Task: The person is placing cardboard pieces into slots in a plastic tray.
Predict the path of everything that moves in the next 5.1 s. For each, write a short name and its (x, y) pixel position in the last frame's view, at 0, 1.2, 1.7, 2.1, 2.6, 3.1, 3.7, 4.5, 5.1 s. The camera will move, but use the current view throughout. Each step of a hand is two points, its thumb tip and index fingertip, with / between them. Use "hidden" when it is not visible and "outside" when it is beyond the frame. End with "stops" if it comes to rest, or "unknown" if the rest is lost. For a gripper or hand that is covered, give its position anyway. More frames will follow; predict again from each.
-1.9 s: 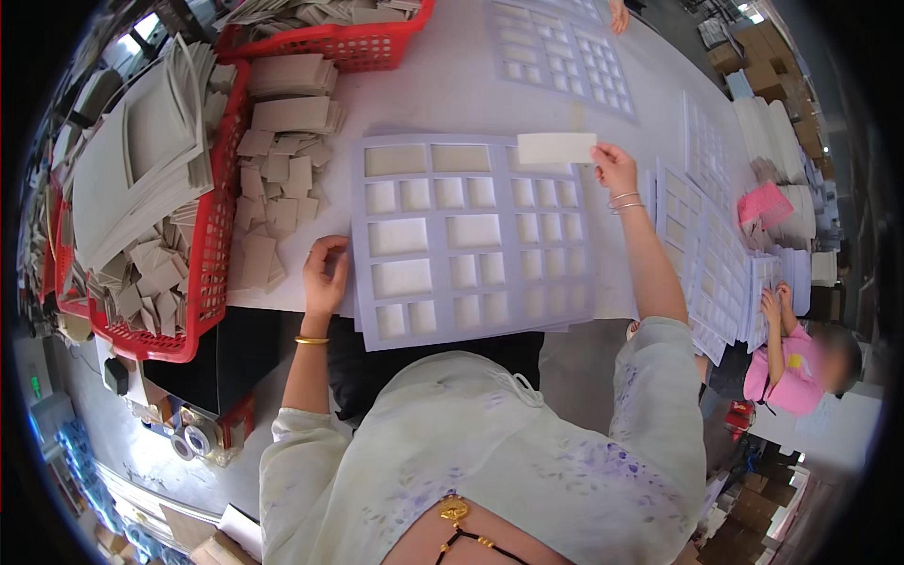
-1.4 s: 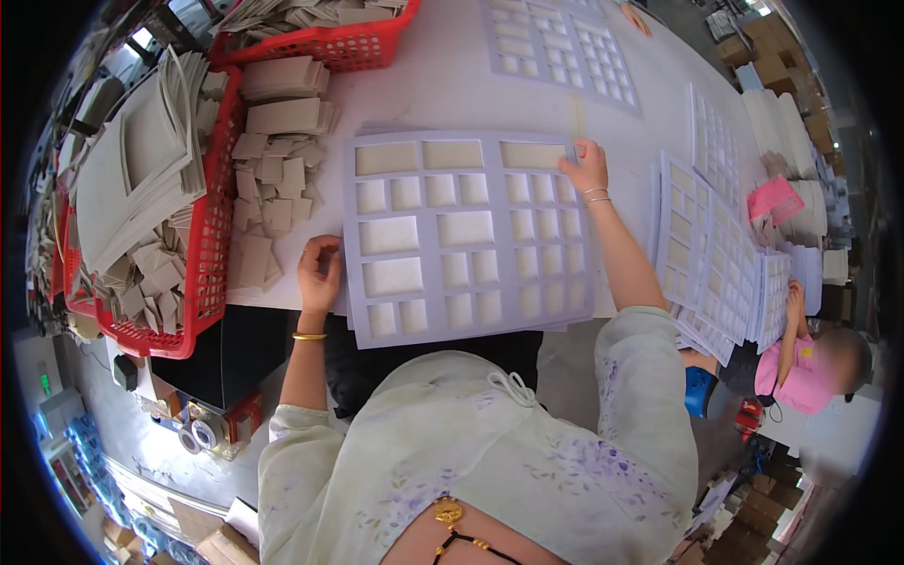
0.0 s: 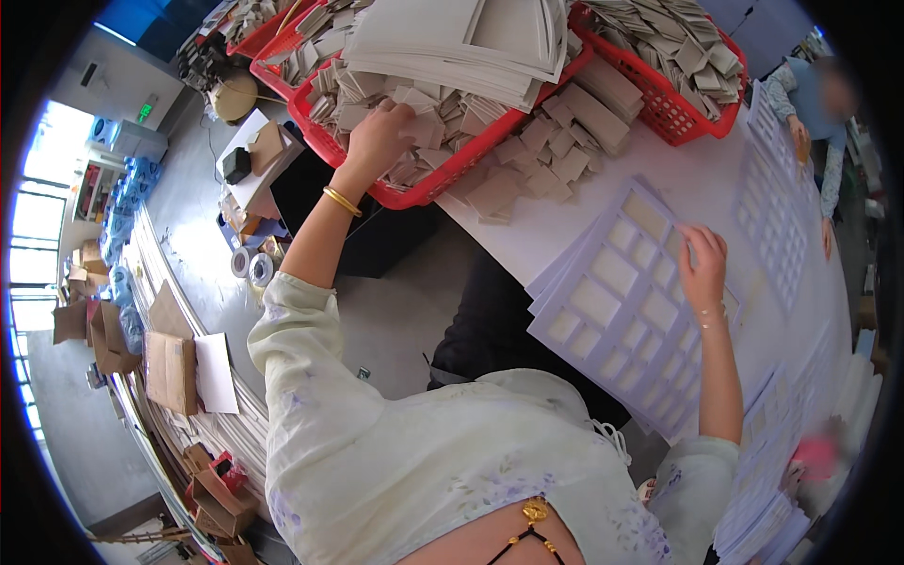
small cardboard square: hidden (539, 210) (622, 215) (612, 228) (616, 235) stops
small cardboard square: hidden (575, 219) (684, 262) (650, 252) (649, 252) (647, 255) (642, 250) stops
small cardboard square: hidden hidden hidden hidden hidden hidden hidden (635, 258) (653, 265)
small cardboard square: hidden hidden hidden hidden hidden hidden hidden (634, 281) (687, 291)
left hand: (409, 131)/(409, 116) (520, 212)/(517, 200) (616, 205)/(616, 198) (611, 218)/(617, 214) (610, 225)/(615, 222) (527, 216)/(539, 211) (413, 136)/(412, 120) (618, 238)/(617, 241) (653, 252)/(654, 248)
right hand: (684, 245)/(679, 227) (542, 233)/(553, 185) (664, 263)/(673, 245) (645, 249)/(647, 240) (641, 248)/(641, 239) (641, 257)/(642, 261) (643, 253)/(641, 257) (638, 282)/(643, 252) (690, 291)/(692, 283)

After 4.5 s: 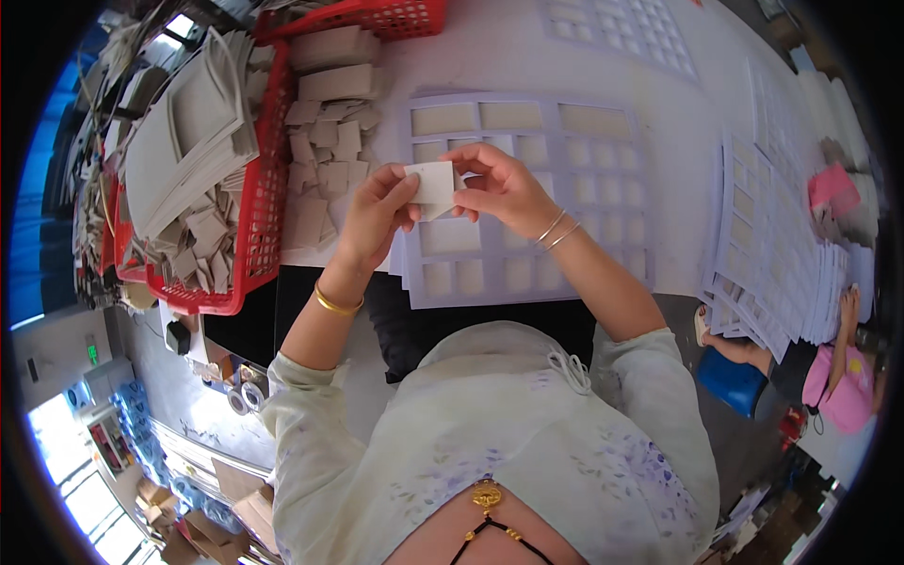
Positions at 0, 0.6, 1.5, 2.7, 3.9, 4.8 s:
small cardboard square: (428, 182) (498, 151) stops
small cardboard square: (438, 206) (550, 146) (535, 152) stops
medium cardboard rectangle: hidden hidden hidden hidden (333, 236) (455, 237)
medium cardboard rectangle: hidden hidden hidden (326, 198) (338, 207) (488, 172)
left hand: (412, 174)/(417, 175) (492, 139)/(491, 134) (481, 178)/(484, 174) (338, 220)/(315, 210) (334, 242)/(329, 230) (437, 227)/(446, 216)
right hand: (459, 195)/(445, 163) (561, 141)/(557, 132) (538, 146)/(535, 142) (441, 184)/(442, 184) (349, 195)/(351, 185) (513, 163)/(512, 159)

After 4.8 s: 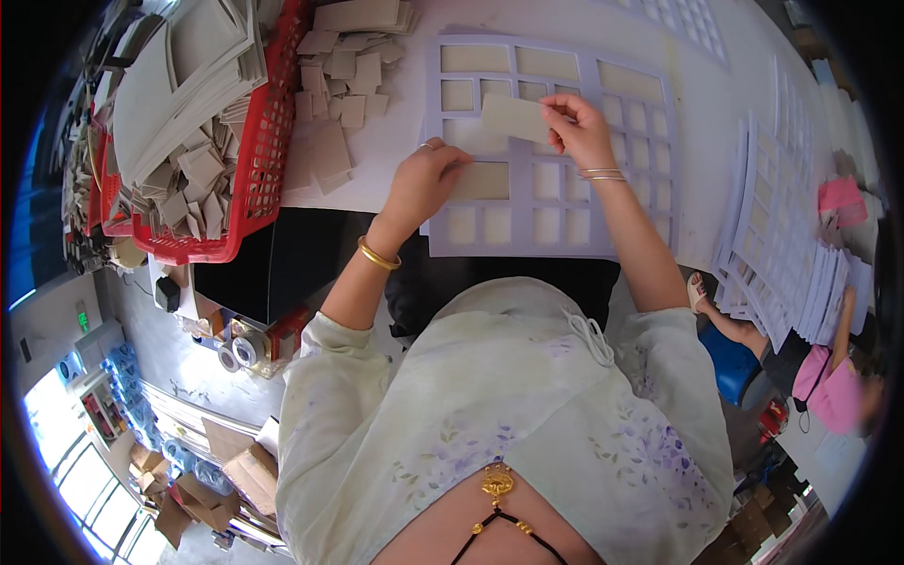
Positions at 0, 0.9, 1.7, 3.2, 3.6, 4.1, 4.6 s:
medium cardboard rectangle: (514, 117) (476, 133) (476, 137) (469, 138) stops
small cardboard square: hidden hidden hidden hidden (365, 148) (459, 229) (460, 227)
small cardboard square: hidden hidden hidden (380, 103) (424, 111) (514, 221) (496, 228)
left hand: (455, 170)/(466, 159) (435, 167)/(427, 142) (446, 187)/(435, 157) (373, 119)/(355, 114) (375, 146)/(368, 137) (451, 224)/(453, 211) (458, 214)/(463, 204)
right hand: (542, 110)/(540, 106) (525, 140)/(524, 139) (499, 119)/(502, 118) (400, 102)/(405, 94) (436, 105)/(438, 100) (521, 207)/(518, 204) (500, 216)/(495, 208)

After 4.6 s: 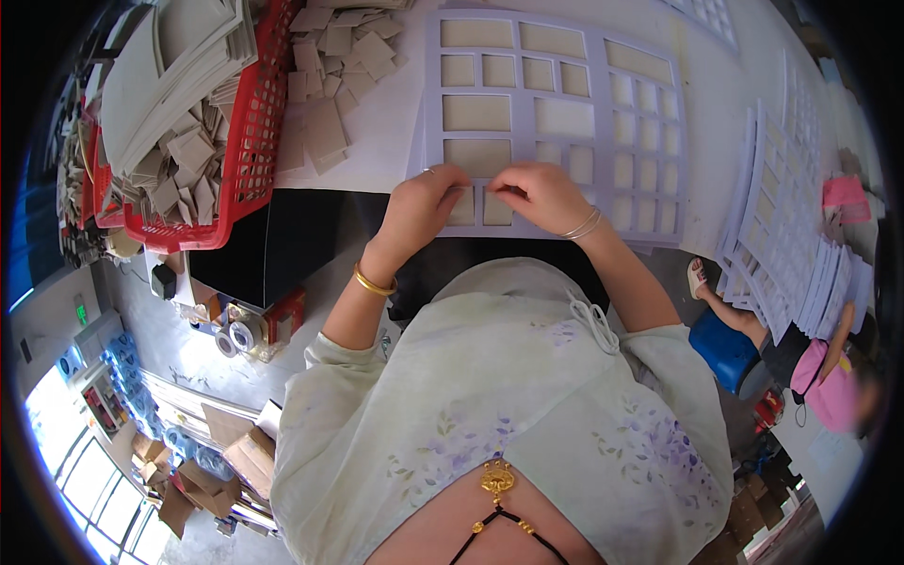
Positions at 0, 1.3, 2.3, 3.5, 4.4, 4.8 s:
lavender plastic slotted tray: (558, 127) (558, 127) (558, 127) (558, 127) (599, 131) (770, 181)
long cardboard rectangle: (638, 61) (638, 61) (638, 61) (638, 61) (657, 46) (823, 131)
small cardboard square: (458, 69) (458, 69) (458, 69) (458, 69) (474, 68) (693, 80)
small cardboard square: (499, 71) (499, 71) (499, 71) (499, 71) (514, 67) (719, 90)
small cardboard square: (538, 73) (538, 73) (538, 73) (538, 73) (553, 68) (749, 105)
small cardboard square: (573, 79) (573, 79) (573, 79) (573, 79) (587, 71) (781, 126)
medium cardboard rectangle: (477, 157) (477, 157) (477, 157) (477, 157) (493, 157) (695, 157)
medium cardboard rectangle: (476, 113) (476, 113) (476, 113) (476, 113) (488, 109) (702, 118)
small cardboard square: (460, 206) hidden hidden (442, 198) (459, 199) (669, 195)
small cardboard square: (497, 208) hidden hidden (479, 196) (492, 195) (699, 207)
left hand: (459, 193)/(463, 182) (437, 222)/(437, 206) (445, 224)/(447, 203) (449, 234)/(447, 198) (451, 226)/(420, 174) (444, 228)/(416, 175)
right hand: (502, 196)/(496, 187) (470, 209)/(474, 207) (472, 229)/(479, 210) (537, 220)/(557, 184) (709, 232)/(708, 219) (821, 304)/(818, 299)

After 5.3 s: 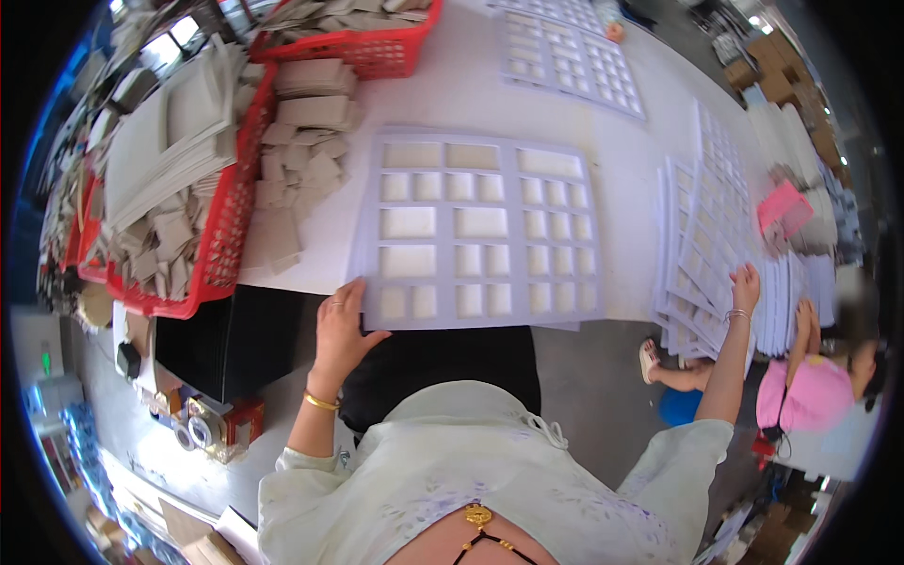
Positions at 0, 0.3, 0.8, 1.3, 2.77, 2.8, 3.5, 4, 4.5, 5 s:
long cardboard rectangle: (312, 112) (312, 112) (307, 112) (386, 110) (551, 167) stops
left hand: (383, 332)/(362, 282) (385, 325)/(366, 279) (389, 329)/(371, 284) (387, 331)/(371, 286) (372, 328)/(360, 284) (372, 329)/(360, 284) (383, 324)/(367, 278) (188, 235)/(185, 231) (190, 235)/(180, 222) (175, 233)/(171, 226)
right hand: (737, 265)/(741, 264) (579, 130)/(577, 122) (354, 127)/(355, 101) (439, 127)/(436, 98) (588, 178)/(577, 166) (588, 180)/(575, 169) (580, 176)/(569, 169) (513, 133)/(504, 130) (312, 141)/(299, 146) (234, 222)/(219, 194)

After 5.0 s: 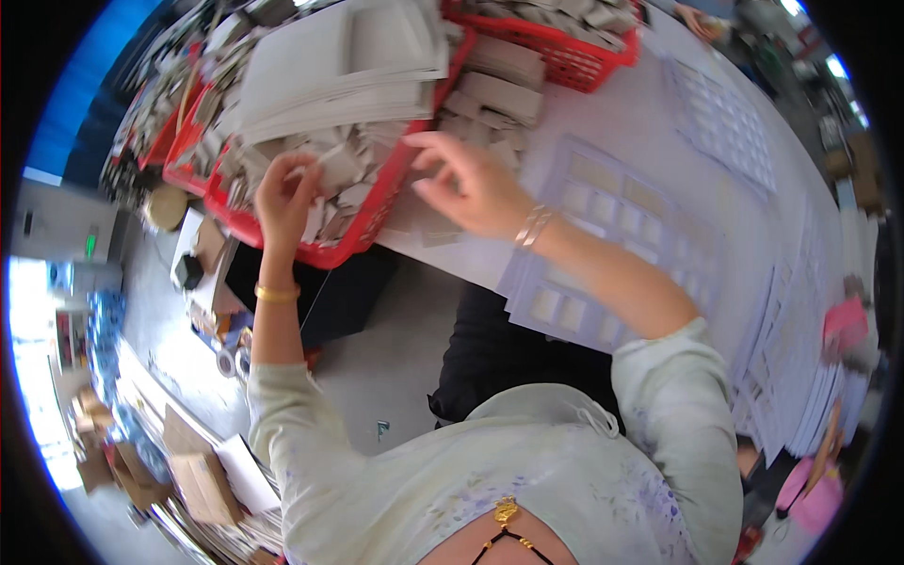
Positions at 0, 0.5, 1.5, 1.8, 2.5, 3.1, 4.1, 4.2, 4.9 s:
small cardboard square: (336, 167) (477, 209) (557, 199) (560, 198) (561, 196) (578, 195) stops
small cardboard square: hidden (496, 202) (589, 209) (588, 207) (586, 208) hidden hidden (601, 206) (601, 206)
small bunch of cardboard squares: hidden hidden hidden hidden hidden hidden hidden (302, 172) (571, 252)
left hand: (319, 171)/(315, 161) (462, 203)/(455, 198) (556, 182)/(559, 180) (562, 190)/(562, 185) (548, 208)/(558, 206) (281, 162)/(281, 155) (313, 176)/(301, 169) (305, 176)/(294, 168) (563, 255)/(554, 233)
right hand: (423, 187)/(412, 150) (506, 219)/(499, 190) (597, 203)/(593, 195) (594, 206)/(595, 198) (587, 223)/(581, 222) (600, 220)/(592, 218) (555, 230)/(546, 225) (559, 231)/(550, 228) (583, 266)/(583, 235)

